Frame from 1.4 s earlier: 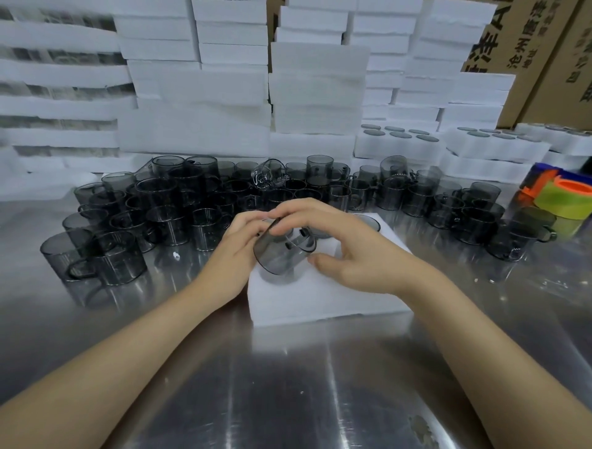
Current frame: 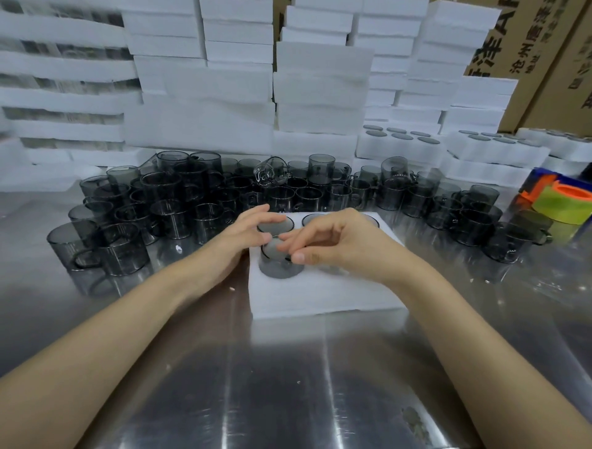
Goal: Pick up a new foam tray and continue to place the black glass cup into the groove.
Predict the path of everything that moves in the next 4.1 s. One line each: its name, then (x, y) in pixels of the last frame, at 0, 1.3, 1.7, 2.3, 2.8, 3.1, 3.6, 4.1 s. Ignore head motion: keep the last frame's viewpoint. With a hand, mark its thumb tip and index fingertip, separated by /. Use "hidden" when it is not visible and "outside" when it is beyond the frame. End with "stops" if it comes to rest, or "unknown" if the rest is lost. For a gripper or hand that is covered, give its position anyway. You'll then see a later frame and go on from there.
black glass cup: (209, 223) (266, 181) (300, 211) (275, 229) (276, 231) (275, 228) (342, 177) (306, 203)
left hand: (270, 244)/(292, 221) (262, 199)/(261, 152) (293, 213)/(294, 175) (284, 232)/(288, 200) (278, 225)/(286, 193) (268, 227)/(289, 198) (222, 184)/(224, 175) (311, 232)/(299, 168)
right hand: (294, 262)/(290, 255) (319, 215)/(318, 171) (298, 232)/(301, 174) (264, 258)/(276, 194) (268, 258)/(276, 198) (267, 261)/(271, 206) (331, 198)/(356, 157) (316, 214)/(303, 185)

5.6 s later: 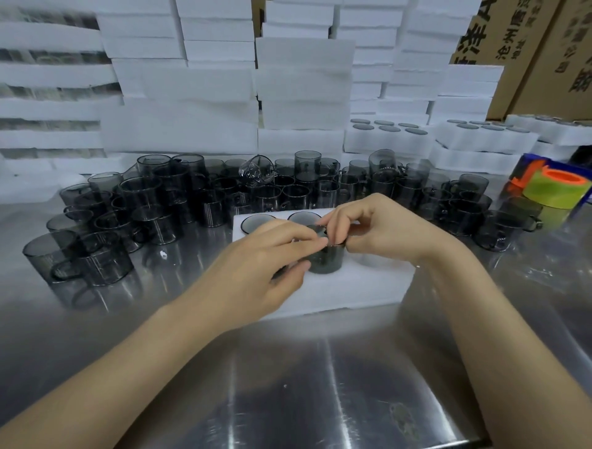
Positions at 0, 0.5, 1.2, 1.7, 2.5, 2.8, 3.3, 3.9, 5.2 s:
black glass cup: (325, 252) (326, 255) (316, 245) stops
black glass cup: (463, 216) (463, 216) (463, 216) (470, 214) (340, 162) (334, 175) (359, 156) (365, 171) (366, 234)
left hand: (306, 258)/(325, 239) (322, 269)/(319, 276) (314, 276)/(316, 247) (241, 210)/(269, 202) (229, 210)/(250, 202) (229, 210)/(250, 202) (228, 210)/(251, 203) (231, 210)/(255, 204) (233, 211)/(254, 204)
right hand: (344, 242)/(335, 247) (322, 259)/(306, 246) (318, 236)/(317, 223) (447, 222)/(478, 213) (341, 186)/(346, 177) (334, 202)/(357, 140) (373, 149)/(357, 155) (373, 154)/(372, 165) (349, 224)/(397, 237)

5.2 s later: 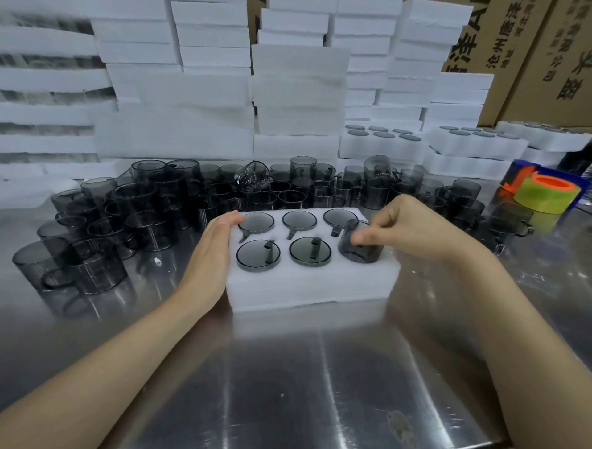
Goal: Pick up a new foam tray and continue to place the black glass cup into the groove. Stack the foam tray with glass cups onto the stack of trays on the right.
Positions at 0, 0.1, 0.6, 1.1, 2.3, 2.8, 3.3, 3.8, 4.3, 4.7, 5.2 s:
white foam tray: (311, 260) (311, 260) (311, 260) (313, 258) (379, 134) (397, 119) (377, 122) (383, 122) stops
black glass cup: (258, 255) (258, 255) (258, 255) (261, 255) (354, 133) (374, 106) (356, 109) hidden hidden hidden hidden
black glass cup: (310, 251) (310, 251) (310, 251) (311, 251) (400, 134) (402, 105) (380, 110) hidden hidden hidden hidden
black glass cup: (362, 241) (363, 242) (361, 245) (358, 248) (444, 134) hidden hidden hidden hidden hidden hidden
left hand: (229, 218)/(250, 210) (229, 216)/(250, 210) (234, 217)/(251, 209) (252, 234)/(263, 219) (303, 205)/(317, 193) (313, 207)/(328, 208) (314, 212)/(330, 222) (284, 201)/(301, 201) (250, 195)/(259, 179) (214, 150)/(190, 134) (183, 158)/(169, 99)
right hand: (345, 231)/(393, 243) (356, 188)/(360, 217) (313, 248)/(307, 213) (344, 221)/(361, 239) (408, 179)/(410, 146) (416, 131)/(413, 110) (385, 136)/(394, 104) (324, 204)/(308, 205) (311, 226)/(293, 229) stops

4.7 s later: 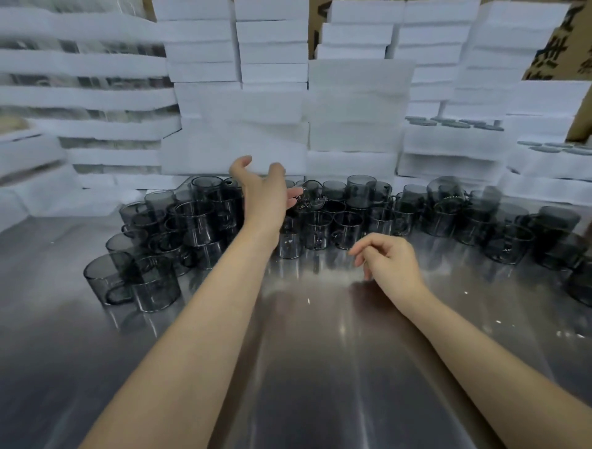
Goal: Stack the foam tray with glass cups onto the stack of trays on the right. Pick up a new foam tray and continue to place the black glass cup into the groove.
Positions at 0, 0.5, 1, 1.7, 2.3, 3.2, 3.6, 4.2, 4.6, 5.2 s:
white foam tray: (234, 149) (233, 148) (232, 153) (370, 324) (331, 292) (366, 304) stops
black glass cup: hidden hidden hidden hidden hidden (442, 158) (363, 210) (350, 223) (351, 225) (354, 216)
left hand: (274, 170)/(251, 153) (241, 177)/(233, 118) (223, 173)/(227, 152) (428, 372)/(397, 359) (285, 250)/(285, 242) (354, 243)/(338, 250) (353, 206)/(365, 193) (353, 229)/(363, 214) (342, 227)/(351, 237) (267, 201)/(265, 216)
right hand: (372, 253)/(352, 255) (369, 254)/(351, 256) (369, 255)/(350, 258) (400, 241)/(399, 265) (405, 237)/(388, 242) (431, 172)/(449, 169) (357, 232)/(365, 183) (351, 236)/(349, 200) (356, 235)/(345, 204) (338, 244)/(357, 187)

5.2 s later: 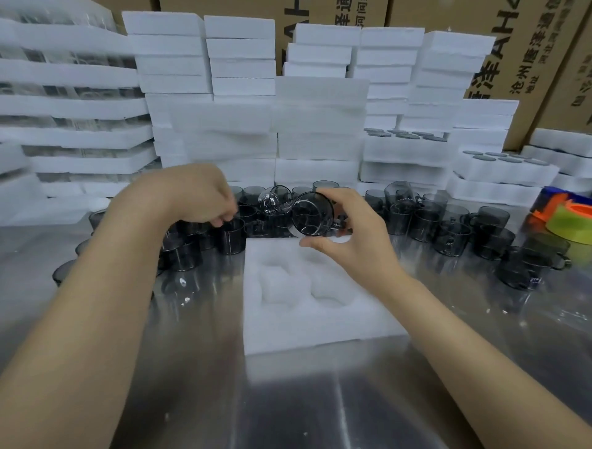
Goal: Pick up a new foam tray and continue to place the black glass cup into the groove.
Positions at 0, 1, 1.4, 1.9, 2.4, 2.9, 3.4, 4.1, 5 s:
black glass cup: (313, 215) (275, 256) stops
black glass cup: (163, 228) (163, 228) (163, 228) (163, 228) (159, 227) (306, 213) (326, 208) (318, 244) (315, 253)
left hand: (235, 203)/(233, 217) (253, 230)/(265, 223) (261, 230)/(275, 232) (258, 229)/(264, 218) (175, 231)/(167, 230) (281, 219)/(295, 214) (296, 213)/(309, 175) (315, 242)/(300, 249) (275, 222)/(275, 212)
right hand: (300, 240)/(315, 190) (291, 254)/(283, 251) (290, 266)/(285, 254) (287, 265)/(290, 278) (297, 240)/(289, 263) (292, 248)/(319, 175) (305, 240)/(341, 188) (323, 244)/(305, 215) (317, 252)/(316, 234)

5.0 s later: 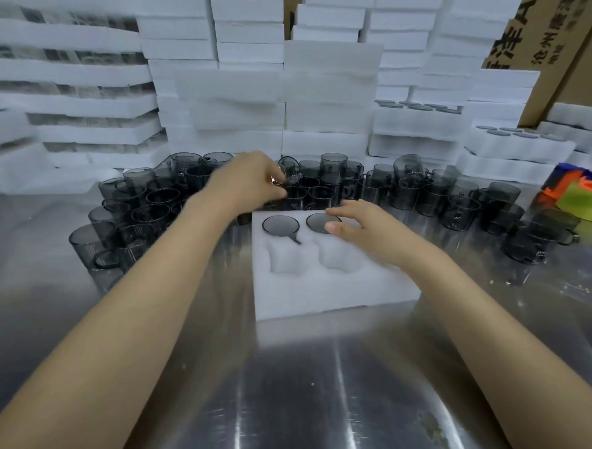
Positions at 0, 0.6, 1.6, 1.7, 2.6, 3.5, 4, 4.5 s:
black glass cup: (200, 181) (198, 181) (362, 168) (378, 171) (367, 215) (366, 220) (366, 220) hidden
black glass cup: (218, 165) (218, 165) (218, 165) (218, 165) (221, 166) (221, 168) (272, 127) (323, 193)
left hand: (284, 191)/(283, 182) (215, 183)/(214, 175) (322, 198)/(339, 150) (300, 197)/(308, 166) (225, 164)/(217, 157) (225, 186)/(230, 177) (273, 129)/(263, 120) (307, 219)/(325, 187)
right hand: (325, 222)/(324, 205) (327, 219)/(327, 204) (343, 189)/(372, 141) (361, 180)/(384, 142) (364, 206)/(353, 185) (383, 188)/(367, 184) (374, 181)/(360, 166) (308, 229)/(319, 178)

